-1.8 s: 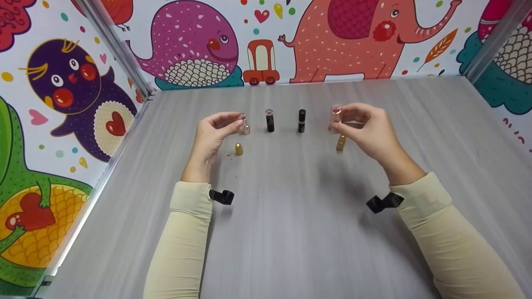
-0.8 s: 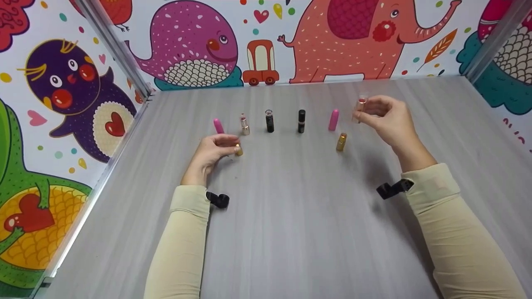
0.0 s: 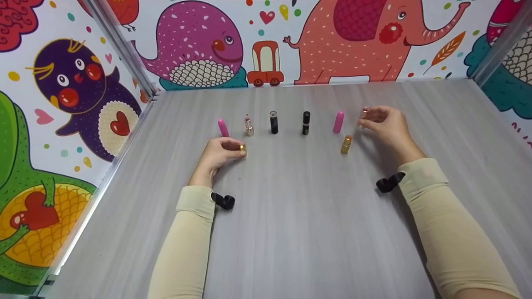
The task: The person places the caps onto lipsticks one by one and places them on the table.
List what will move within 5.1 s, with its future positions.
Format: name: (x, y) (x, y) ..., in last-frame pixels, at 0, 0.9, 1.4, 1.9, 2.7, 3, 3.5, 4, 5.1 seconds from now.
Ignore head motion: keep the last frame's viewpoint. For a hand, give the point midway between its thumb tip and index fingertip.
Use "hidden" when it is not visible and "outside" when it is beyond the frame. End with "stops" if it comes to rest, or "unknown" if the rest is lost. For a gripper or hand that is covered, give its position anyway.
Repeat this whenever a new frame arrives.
gold lipstick cap: (243, 150) (243, 150) (243, 150) (243, 150) (243, 150) (243, 149) (246, 142) (247, 122) (249, 120)
left hand: (245, 154) (245, 154) (245, 154) (245, 154) (245, 153) (245, 154) (247, 145) (245, 123) (247, 121)
right hand: (360, 121) (364, 126) (370, 125) (371, 140) (345, 150) (344, 151) (344, 153) (345, 153) (340, 148)

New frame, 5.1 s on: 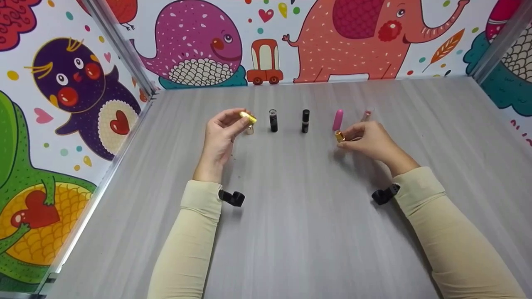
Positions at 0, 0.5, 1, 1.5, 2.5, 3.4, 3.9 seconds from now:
gold lipstick cap: (249, 118) (257, 121) (270, 125) (283, 132) (300, 146) (304, 148) (305, 150)
gold lipstick base: (340, 138) (328, 142) (321, 148) (314, 152) (309, 155) stops
left hand: (246, 119) (255, 121) (269, 126) (283, 134) (300, 148) (304, 151) (305, 153)
right hand: (339, 146) (328, 152) (320, 157) (313, 162) (308, 165) stops

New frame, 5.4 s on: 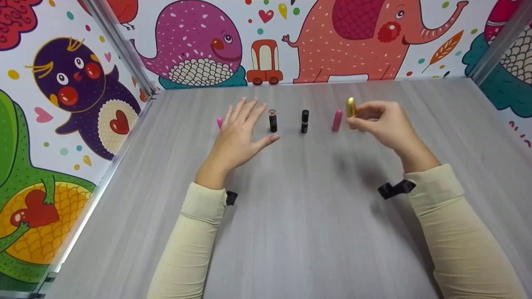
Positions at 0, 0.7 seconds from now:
gold lipstick cap: (351, 106) (393, 103)
gold lipstick base: (352, 121) (388, 116)
left hand: (273, 124) (257, 123)
right hand: (348, 121) (388, 115)

